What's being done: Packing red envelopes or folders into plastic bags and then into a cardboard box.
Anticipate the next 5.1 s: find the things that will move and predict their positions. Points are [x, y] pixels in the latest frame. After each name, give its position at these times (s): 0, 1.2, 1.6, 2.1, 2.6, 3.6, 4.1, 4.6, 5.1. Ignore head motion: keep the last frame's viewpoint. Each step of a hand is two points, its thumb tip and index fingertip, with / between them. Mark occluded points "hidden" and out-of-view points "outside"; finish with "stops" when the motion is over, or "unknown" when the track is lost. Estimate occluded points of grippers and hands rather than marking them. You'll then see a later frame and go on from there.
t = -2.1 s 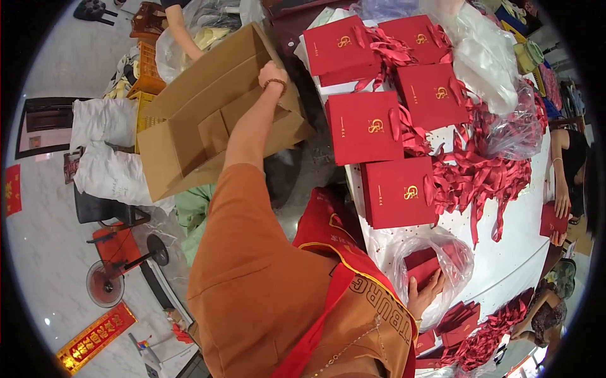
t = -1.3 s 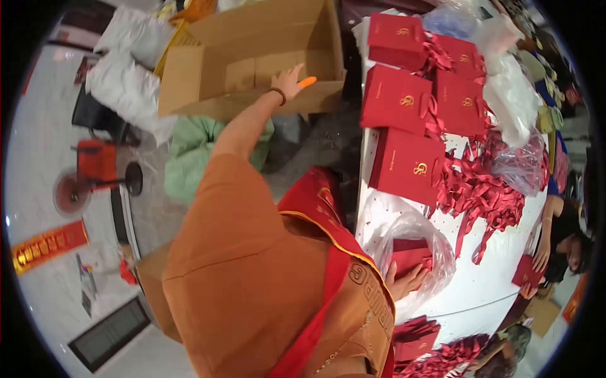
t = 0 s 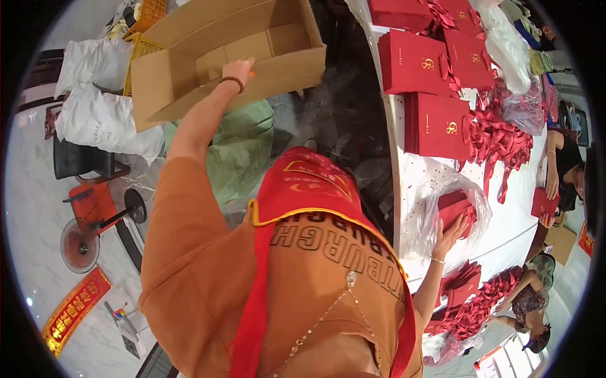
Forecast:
open cardboard box: [232, 57] [239, 58] [228, 51] [230, 51] [236, 56] [232, 54] [231, 54] [286, 59] [286, 59]
stack of red gift bags: [455, 212] [462, 205] [461, 205] [465, 202] [469, 199] [471, 195] [469, 198] [467, 197] [453, 201]
left hand: [250, 72]/[247, 65] [262, 72]/[259, 66] [263, 80]/[263, 73] [271, 87]/[273, 80] [284, 102]/[289, 91] [277, 99]/[283, 89] [314, 105]/[323, 93] [414, 185]/[423, 186] [466, 192]/[473, 182]

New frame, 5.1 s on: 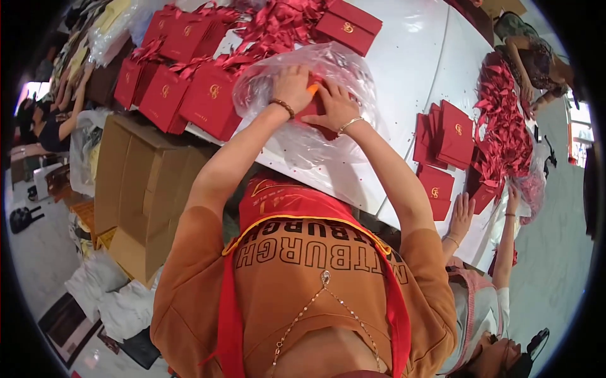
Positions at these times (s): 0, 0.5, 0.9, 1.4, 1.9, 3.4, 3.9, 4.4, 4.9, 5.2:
clear plastic bag: [305, 102] [305, 102] [305, 102] [313, 102] [314, 105] [337, 73] stops
stack of red gift bags: [210, 99] [210, 99] [210, 99] [210, 99] [210, 99] [221, 95] [207, 107] [203, 111] [228, 147] [250, 168]
left hand: [315, 86]/[309, 72] [311, 92]/[297, 75] [313, 94]/[297, 79] [314, 95]/[300, 67] [319, 93]/[301, 72] [222, 103]/[216, 101] [213, 129]/[189, 123] [193, 124]/[175, 113] [182, 104]/[204, 86] [245, 146]/[279, 122]
right hand: [305, 121]/[319, 84] [343, 83]/[341, 78] [333, 103]/[342, 98] [329, 74]/[333, 69] [316, 82]/[314, 72] [318, 109]/[317, 87] [317, 107]/[315, 84] [317, 105]/[317, 85] [319, 79]/[298, 72] [275, 182]/[287, 117]

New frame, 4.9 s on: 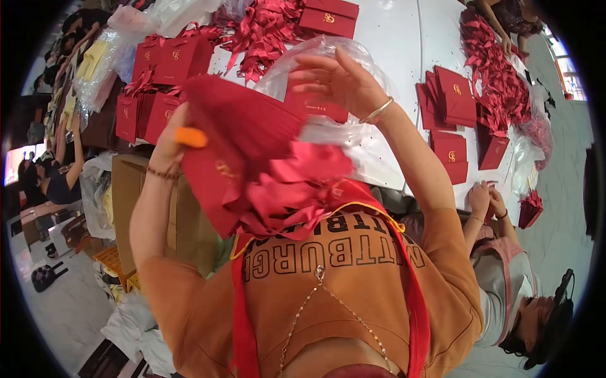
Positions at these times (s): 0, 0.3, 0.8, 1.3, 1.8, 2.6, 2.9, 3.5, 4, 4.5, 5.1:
clear plastic bag: [327, 76] [327, 76] [327, 76] [327, 76] [327, 76] [327, 76] [327, 76] [301, 94] [302, 99] [312, 107] [324, 87]
stack of red gift bags: [248, 146] [277, 159] [308, 125] [331, 102] [324, 79] [317, 79] [319, 81] [317, 82] [315, 83] [317, 84] [320, 87]
left hand: [191, 117]/[210, 97] [264, 144]/[291, 116] [234, 125]/[270, 110] [299, 95]/[308, 93] [292, 71]/[299, 73] [302, 77]/[291, 66] [305, 79]/[288, 67] [285, 143]/[283, 140] [286, 158]/[290, 149] [310, 180]/[322, 174] [332, 2]/outside
right hand: [321, 66]/[298, 65] [302, 171]/[298, 110] [327, 143]/[326, 112] [375, 100]/[346, 96] [375, 87]/[335, 96] [325, 87]/[327, 72] [310, 93]/[316, 66] unknown

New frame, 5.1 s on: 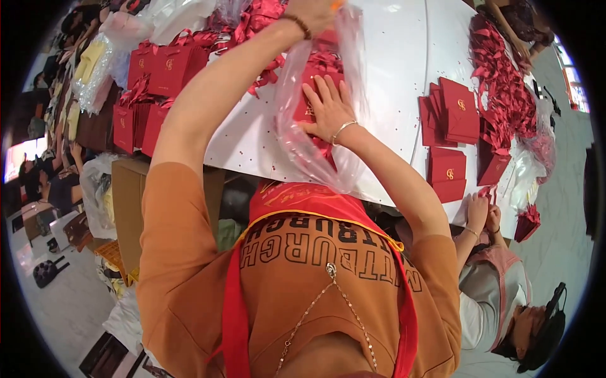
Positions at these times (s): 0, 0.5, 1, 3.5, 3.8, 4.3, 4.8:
clear plastic bag: [322, 99] [340, 153] stops
stack of red gift bags: [317, 104] [326, 104] hidden [309, 154] stops
stack of red gift bags: [156, 128] [156, 128] [180, 130] [304, 87] [308, 87] [308, 93] [312, 97]
left hand: [332, 10]/[332, 2] [286, 122]/[296, 107] [171, 126]/[162, 111] [290, 75]/[295, 72] [291, 76]/[296, 75] [293, 81]/[298, 76] [301, 86]/[305, 76]
right hand: [296, 125]/[306, 84] [314, 116]/[316, 84] unknown

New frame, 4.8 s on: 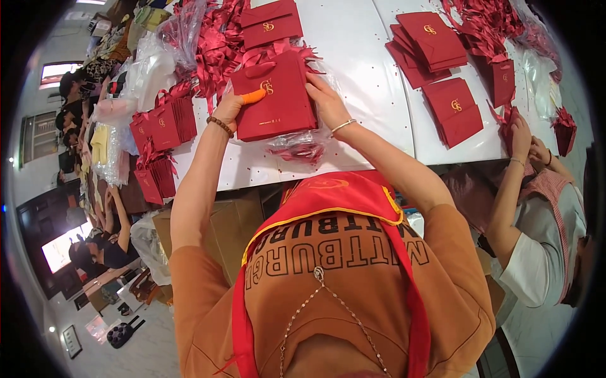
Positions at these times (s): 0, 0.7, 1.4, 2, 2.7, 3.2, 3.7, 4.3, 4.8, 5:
clear plastic bag: [295, 137] [301, 133] [298, 125] [291, 95] [303, 107] [270, 87] [257, 91] [237, 130] [272, 103] [272, 103]
stack of red gift bags: [275, 96] [273, 96] [274, 97] [282, 90] [295, 82] [290, 84] [289, 79] [296, 77] [284, 81] [281, 88]
left hand: [261, 92]/[263, 82] [266, 92]/[264, 74] [268, 92]/[265, 71] [275, 88]/[258, 68] [277, 86]/[261, 72] [278, 85]/[249, 78] [283, 80]/[251, 70] [280, 74]/[251, 71] [283, 82]/[246, 67] [273, 84]/[260, 74]
right hand: [309, 84]/[306, 74] [306, 85]/[304, 68] [316, 60]/[313, 39] [291, 2]/outside [286, 37]/[301, 39] outside [300, 154]/[289, 133] [291, 154]/[298, 132] [282, 117]/[281, 80] [277, 122]/[272, 79]

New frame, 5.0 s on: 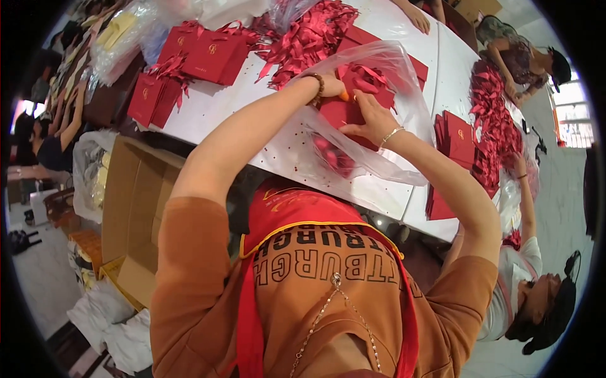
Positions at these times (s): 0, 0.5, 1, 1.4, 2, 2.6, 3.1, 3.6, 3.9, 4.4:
clear plastic bag: [362, 113] [365, 107] [374, 110] stops
stack of red gift bags: [355, 106] [359, 99] [369, 101] [356, 103] [369, 101] [362, 103] stops
stack of red gift bags: [153, 99] [153, 99] [153, 99] [153, 105] [167, 106] [224, 114] [233, 117] [233, 146] [240, 132] [247, 135]
left hand: [350, 98]/[337, 80] [353, 62]/[349, 55] [175, 44]/[173, 29] [146, 101]/[147, 94] [159, 105]/[163, 97] [212, 123]/[219, 90] [223, 117]/[227, 95] [216, 147]/[222, 140] [231, 134]/[232, 134] [236, 138]/[250, 140]
right hand: [343, 129]/[358, 95] [352, 128]/[348, 99] [359, 138]/[358, 105] [352, 123]/[355, 105] [367, 141]/[366, 110] [356, 140]/[360, 107] [356, 141]/[361, 106] [355, 135]/[360, 104] [359, 132]/[360, 105] [355, 129]/[359, 101]

